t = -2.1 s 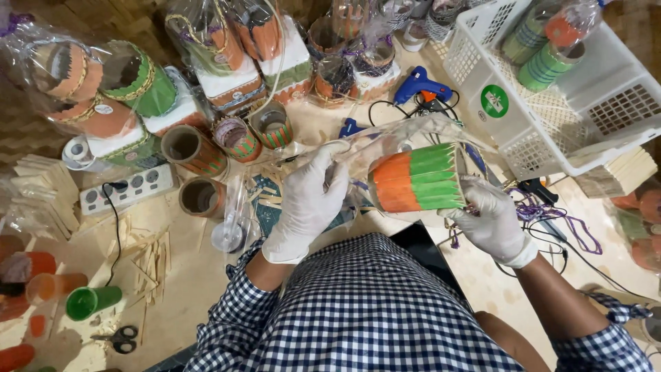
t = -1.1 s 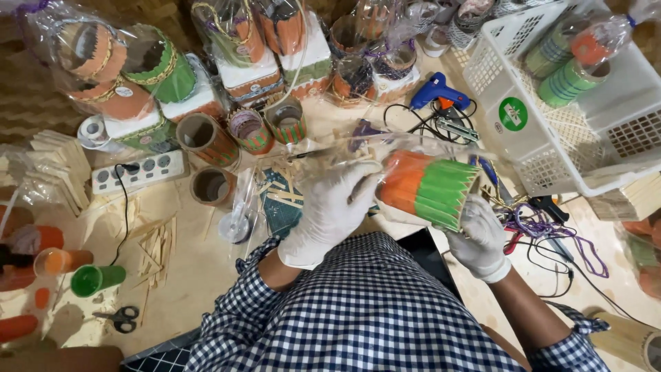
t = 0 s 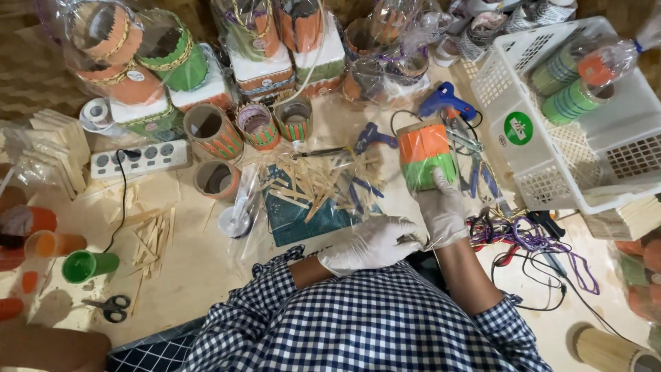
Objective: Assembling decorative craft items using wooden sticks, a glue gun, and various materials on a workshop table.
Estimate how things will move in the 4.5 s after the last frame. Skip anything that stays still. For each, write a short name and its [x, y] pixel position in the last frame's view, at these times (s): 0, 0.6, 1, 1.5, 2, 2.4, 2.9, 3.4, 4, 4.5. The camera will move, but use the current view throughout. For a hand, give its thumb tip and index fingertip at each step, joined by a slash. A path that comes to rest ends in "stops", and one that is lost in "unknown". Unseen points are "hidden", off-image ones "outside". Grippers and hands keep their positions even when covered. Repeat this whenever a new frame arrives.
orange and green two-band cup: [427, 156] [392, 165] [401, 140] [397, 165] [375, 156] [379, 154] [386, 150] [410, 160] stops
clear plastic bag: [429, 181] [414, 193] [427, 194] [414, 170] [392, 154] [418, 149] [401, 148] [388, 146] [393, 152] [412, 157]
left hand: [421, 245]/[422, 242] [426, 259]/[437, 259] [433, 264]/[439, 264] [389, 151]/[391, 142] [381, 101]/[386, 89] [423, 112]/[430, 98] [383, 134]/[381, 101] [383, 119]/[374, 96] [301, 230]/[304, 227] [289, 243]/[295, 241]
right hand: [432, 166]/[441, 159] [398, 174]/[398, 166] [401, 148]/[413, 141] [395, 164]/[398, 162] [386, 138]/[387, 142] [411, 138]/[414, 139] [401, 148]/[403, 146] [409, 158]/[415, 165] [357, 136]/[372, 146] [299, 137]/[306, 128]

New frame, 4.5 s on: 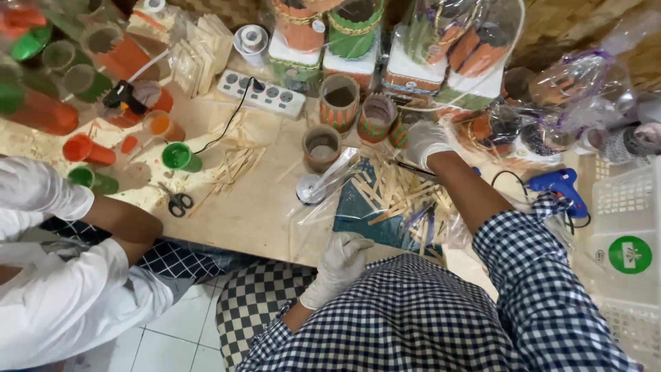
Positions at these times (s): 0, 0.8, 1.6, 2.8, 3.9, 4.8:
tall cardboard tube with orange stripes: [339, 102] [339, 102] [346, 93] outside [487, 231] [604, 267]
clear plastic bag: [537, 232] [537, 232] hidden [510, 239] [555, 233] [555, 241]
left hand: [362, 241]/[370, 243] [339, 235]/[346, 236] [332, 230]/[341, 230] [495, 232]/[490, 213] [558, 206]/[552, 200] [557, 209]/[546, 203]
right hand: [408, 149]/[418, 145] [371, 120]/[365, 99] [360, 113]/[361, 103] outside [453, 220]/[457, 223] [523, 214]/[534, 203]

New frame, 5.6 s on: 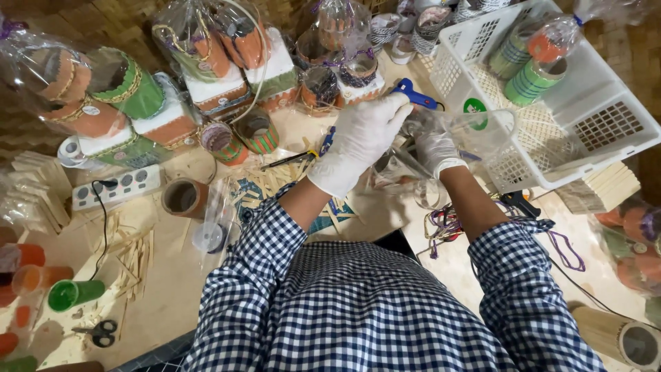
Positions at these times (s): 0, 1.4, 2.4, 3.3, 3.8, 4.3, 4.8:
clear plastic bag: [434, 145] [387, 145] [412, 139] [405, 142] [390, 138] stops
left hand: [409, 108]/[408, 104] [348, 104]/[347, 96] [382, 92]/[381, 89] [337, 118]/[342, 112] [231, 136]/[229, 129] [173, 253]/[167, 251] [174, 276]/[168, 275]
right hand: [407, 136]/[414, 135] [410, 156]/[411, 148] [420, 144]/[421, 144] [480, 176]/[474, 161] [413, 206]/[419, 200] [266, 194]/[274, 185] [238, 138]/[239, 137]

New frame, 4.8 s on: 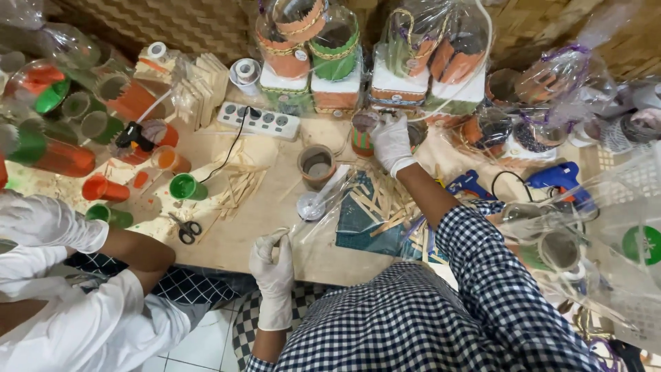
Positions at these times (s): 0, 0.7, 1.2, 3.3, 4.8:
short green and orange striped cup: [365, 132] [625, 294] outside hidden [567, 251]
clear plastic bag: [568, 232] [568, 232] [582, 255] [570, 249] [571, 236]
left hand: [289, 235]/[287, 232] [451, 259]/[464, 247] [659, 220]/outside [537, 257]/[584, 241] [551, 227]/[541, 202]
right hand: [378, 132]/[380, 133] [621, 338]/[621, 322] outside [535, 251]/[554, 249] [585, 259]/[627, 250]

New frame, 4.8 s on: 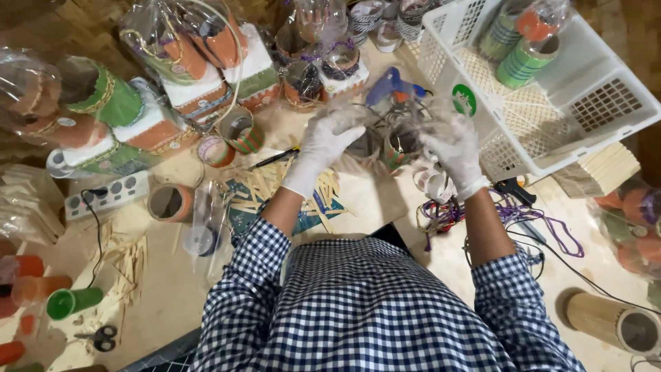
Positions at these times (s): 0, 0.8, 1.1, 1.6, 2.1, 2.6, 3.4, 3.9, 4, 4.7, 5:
spool of shiny blue twist tie: [201, 241] [201, 241] [201, 241] [204, 239] [207, 238] [145, 263] [128, 199] [78, 193] [89, 203] [231, 225] [237, 230]
blue-handled cutting pliers: [312, 194] [312, 194] [312, 194] [315, 187] [319, 177] [307, 197] [267, 193] [238, 192] [237, 177] [302, 194] [295, 208]
left hand: [369, 133]/[354, 117] [184, 273]/[178, 266] [194, 236]/[186, 240] [215, 229]/[201, 222] [231, 242]/[203, 228] [174, 249]/[140, 254] [161, 206]/[136, 179] [132, 202]/[63, 165] [146, 215]/[75, 177] [239, 231]/[222, 214] [247, 240]/[229, 216]
right hand: [415, 140]/[433, 114] [324, 190]/[324, 187] [305, 197]/[325, 190] [320, 189]/[332, 186] [321, 182]/[321, 166] [286, 202]/[296, 188] [244, 200]/[251, 191] [216, 193]/[213, 187] [214, 177]/[210, 172] [295, 195]/[297, 191] [293, 211]/[295, 208]

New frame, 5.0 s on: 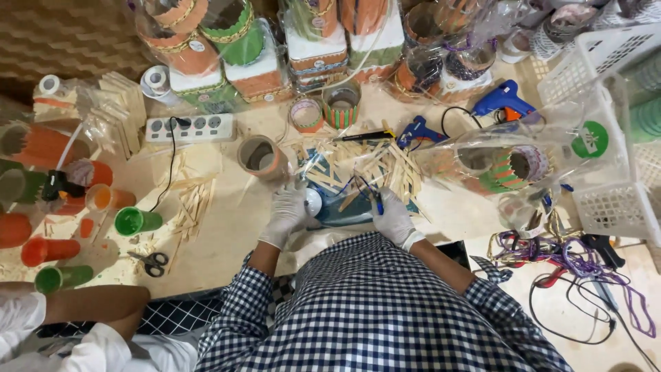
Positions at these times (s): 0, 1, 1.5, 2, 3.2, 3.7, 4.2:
blue-handled cutting pliers: [375, 198] [356, 207] [379, 208] [379, 209] [362, 196] stops
left hand: [317, 215]/[305, 186] [340, 160]/[338, 158] [343, 159]/[342, 154] [349, 174]/[351, 165] [350, 181]/[346, 163] stops
right hand: [373, 201]/[375, 198] [361, 220]/[359, 206] [368, 196]/[370, 199] [367, 200]/[364, 205] [366, 205]/[367, 201] [367, 205]/[369, 201] [359, 208]/[365, 197]

